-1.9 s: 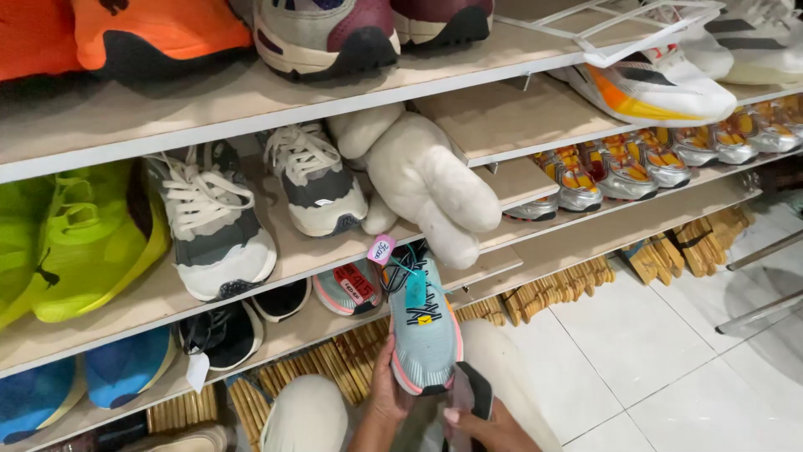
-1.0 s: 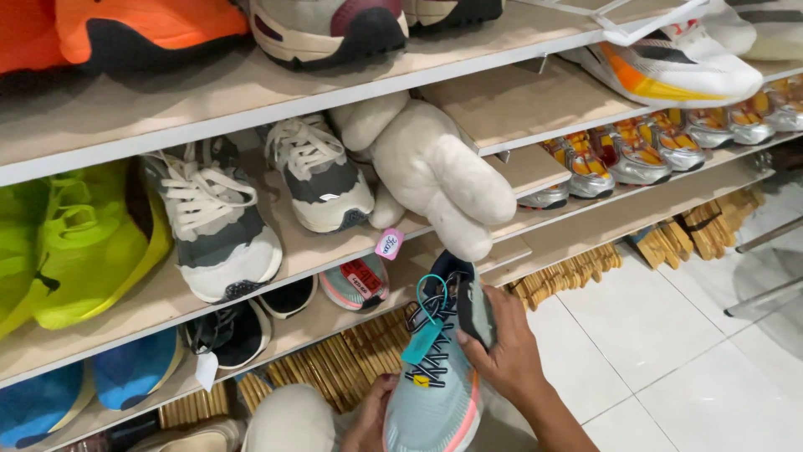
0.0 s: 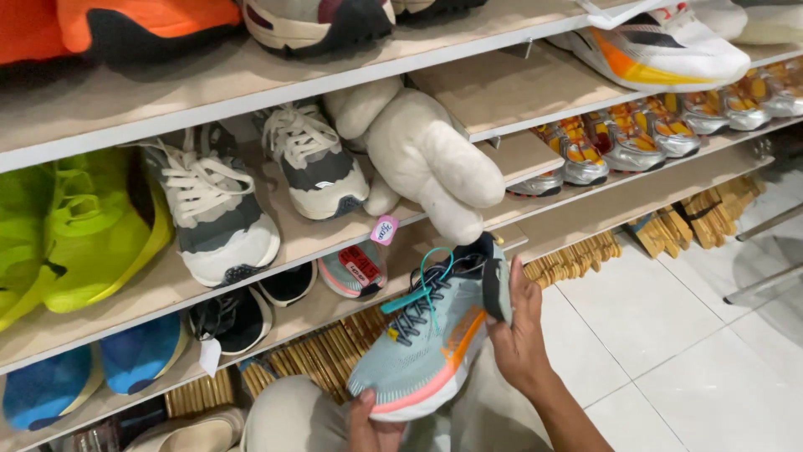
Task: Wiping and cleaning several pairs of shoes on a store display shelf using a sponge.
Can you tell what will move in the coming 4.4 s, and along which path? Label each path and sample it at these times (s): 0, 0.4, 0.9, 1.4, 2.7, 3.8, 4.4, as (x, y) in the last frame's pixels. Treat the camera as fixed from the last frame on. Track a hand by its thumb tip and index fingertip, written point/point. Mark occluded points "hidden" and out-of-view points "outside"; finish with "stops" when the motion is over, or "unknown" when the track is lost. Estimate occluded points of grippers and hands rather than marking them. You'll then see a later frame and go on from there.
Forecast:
light blue sneaker with teal tag: (427, 331) (446, 327) (442, 319) (438, 330) (454, 337) (469, 342) (473, 341)
gray-green cleaning sponge: (497, 288) (494, 299) (446, 354) (485, 303) (539, 290) (493, 306) (535, 269)
left hand: (372, 388)/(385, 357) (388, 374)/(406, 356) (368, 371)/(393, 357) (371, 376)/(393, 358) (397, 396)/(399, 358) (425, 409)/(413, 365) (426, 409)/(411, 364)
right hand: (493, 325)/(518, 261) (483, 324)/(491, 291) (457, 363)/(446, 339) (485, 324)/(480, 299) (540, 289)/(536, 269) (493, 327)/(485, 308) (523, 302)/(519, 278)

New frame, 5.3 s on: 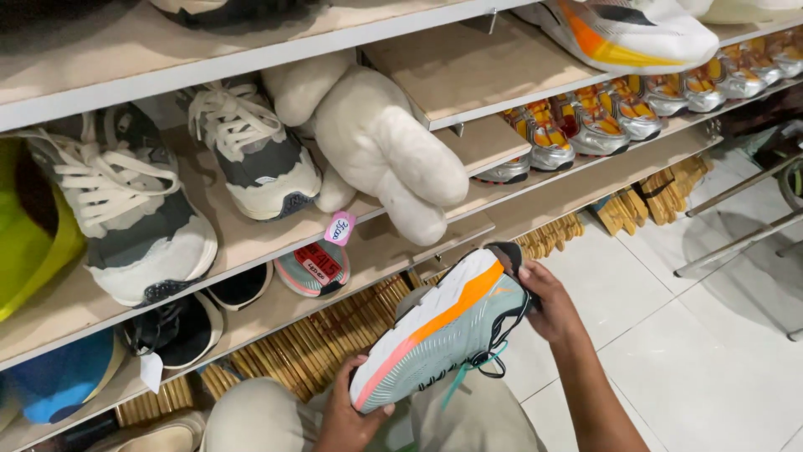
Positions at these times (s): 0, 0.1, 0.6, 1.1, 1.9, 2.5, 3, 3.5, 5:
light blue sneaker with teal tag: (442, 329) (440, 327) (436, 325) (442, 317) (440, 317) (436, 326) (436, 322) (430, 335) (416, 321)
gray-green cleaning sponge: (517, 265) (518, 308) (536, 286) (409, 351) (425, 327) (490, 248) (507, 260) (492, 283) (394, 373)
left hand: (390, 403)/(362, 359) (389, 400)/(360, 354) (381, 383)/(356, 347) (391, 389)/(362, 353) (394, 386)/(364, 352) (393, 392)/(364, 358) (382, 387)/(357, 354) (374, 378)/(378, 362) (413, 406)/(389, 353)
right hand: (520, 268)/(510, 259) (516, 291)/(500, 286) (540, 290)/(532, 272) (420, 382)/(407, 351) (457, 327)/(444, 303) (494, 269)/(494, 244) (511, 265)/(507, 250) (481, 303)/(499, 273) (413, 387)/(386, 376)

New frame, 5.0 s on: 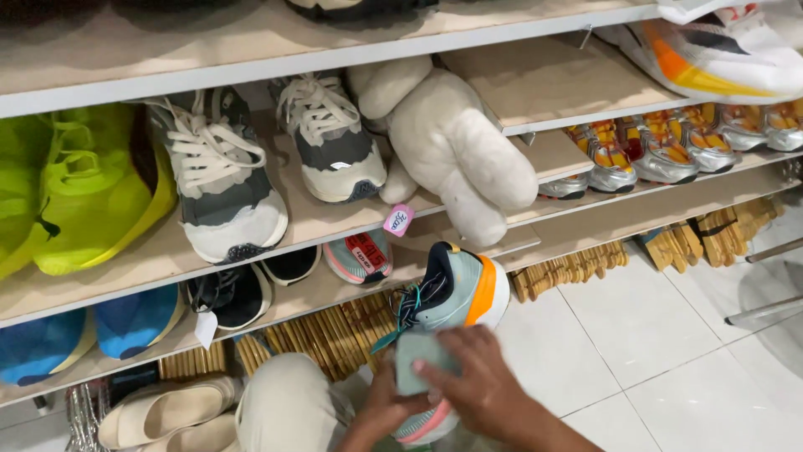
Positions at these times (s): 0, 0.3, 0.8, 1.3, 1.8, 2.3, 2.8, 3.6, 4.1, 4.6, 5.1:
light blue sneaker with teal tag: (445, 320) (437, 349) (422, 349) (411, 340) (414, 354) (418, 361) (425, 335) (452, 281) (432, 241) (432, 249) (432, 249)
gray-green cleaning sponge: (424, 363) (453, 305) (489, 314) (390, 422) (464, 291) (470, 305) (482, 311) (476, 302) (473, 297) (480, 290) (464, 290)
left hand: (433, 401)/(415, 347) (433, 402)/(408, 340) (380, 369)/(402, 359) (369, 373)/(388, 352) (378, 385)/(392, 366) (377, 393)/(390, 377) (409, 393)/(386, 344) (471, 343)/(474, 318) (444, 274)/(445, 247) (440, 315)/(413, 282) (362, 269)/(357, 269)
right hand: (440, 380)/(418, 363) (457, 330)/(447, 310) (497, 345)/(494, 317) (423, 399)/(397, 396) (474, 307)/(459, 290) (475, 314)/(466, 294) (486, 319)/(490, 291) (471, 289)/(448, 287) (490, 282)/(473, 274) (498, 282)/(485, 277) (479, 285)/(468, 283)

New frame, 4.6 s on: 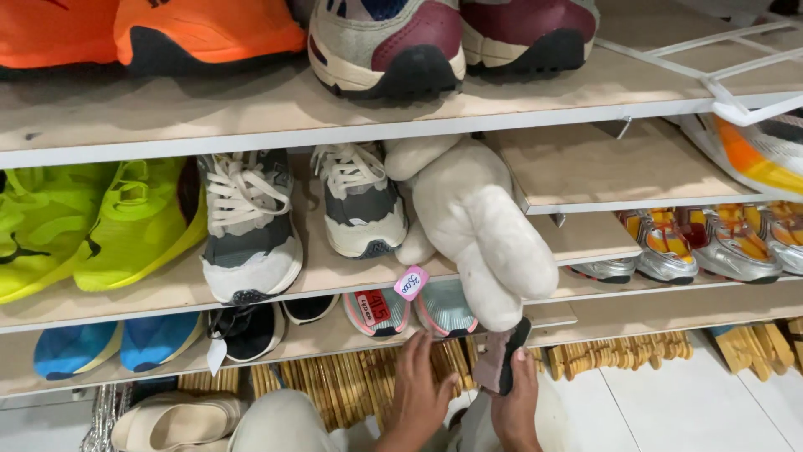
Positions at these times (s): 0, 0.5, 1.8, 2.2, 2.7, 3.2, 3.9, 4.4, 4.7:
light blue sneaker with red tag: (378, 310) (373, 307) (343, 355) (340, 356) (330, 368) (335, 369) (357, 370) stops
gray-green cleaning sponge: (502, 357) (485, 353) outside (317, 439) (389, 302) (341, 352) (476, 334) (423, 305) (379, 304)
left hand: (454, 376)/(430, 334) (383, 311)/(380, 309) (306, 422)/(291, 394) (292, 428)/(291, 400) (289, 424)/(296, 399) (289, 428)/(291, 401) outside/(304, 417) outside/(313, 425) outside/(312, 416)
right hand: (523, 352)/(510, 343) (502, 351)/(492, 346) outside/(352, 442) (349, 432)/(319, 425) (378, 338)/(360, 319) (347, 382)/(328, 365) (480, 340)/(480, 318) (412, 340)/(407, 312) (377, 338)/(366, 310)

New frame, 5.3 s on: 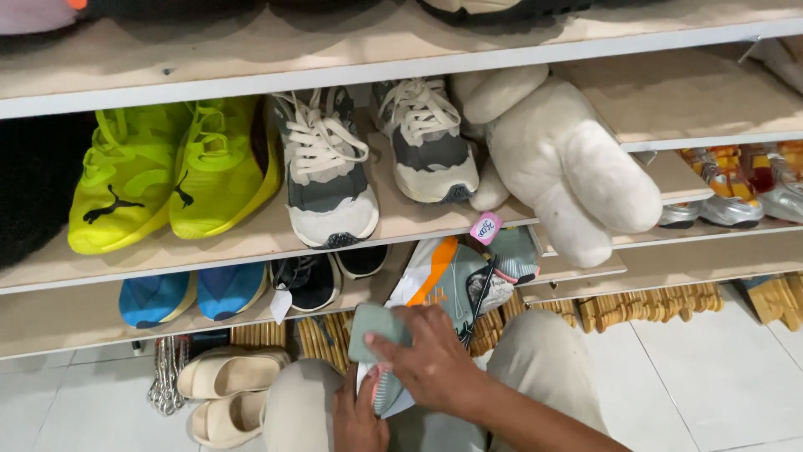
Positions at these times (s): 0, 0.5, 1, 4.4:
light blue sneaker with red tag: (430, 311) (433, 312) (422, 320) (381, 390)
gray-green cleaning sponge: (378, 333) (390, 327) (471, 248) (440, 290)
left hand: (377, 408)/(372, 369) (388, 411)/(373, 371) (391, 373)/(366, 338) outside
right hand: (389, 365)/(371, 341) (412, 348)/(386, 329) (467, 248)/(470, 239) (449, 319)/(439, 288)

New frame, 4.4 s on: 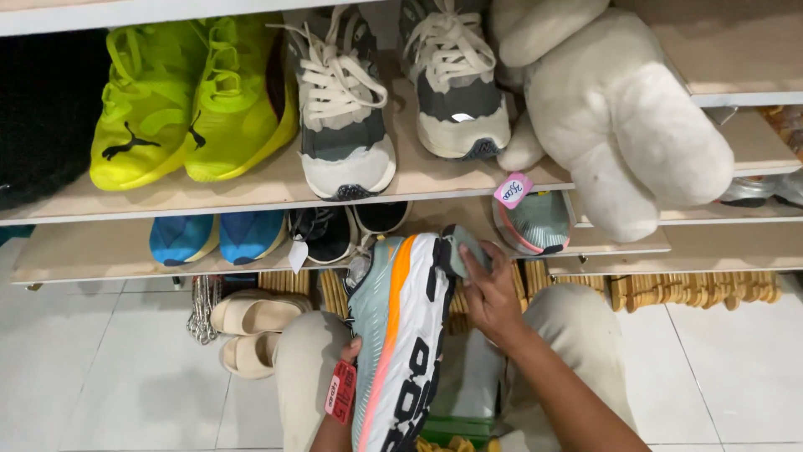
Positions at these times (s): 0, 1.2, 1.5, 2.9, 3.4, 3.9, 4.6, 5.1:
light blue sneaker with red tag: (397, 345) hidden hidden hidden hidden (423, 337) (461, 257) (455, 250)
gray-green cleaning sponge: (463, 252) (461, 256) (462, 353) (424, 390) (481, 278) (499, 261) (543, 262) (534, 260)
right hand: (471, 282)/(462, 250) (486, 274)/(467, 251) (462, 316)/(452, 307) (433, 380)/(438, 351) (471, 298)/(476, 280) (504, 291)/(511, 254) (530, 277)/(562, 254) (518, 278)/(551, 253)

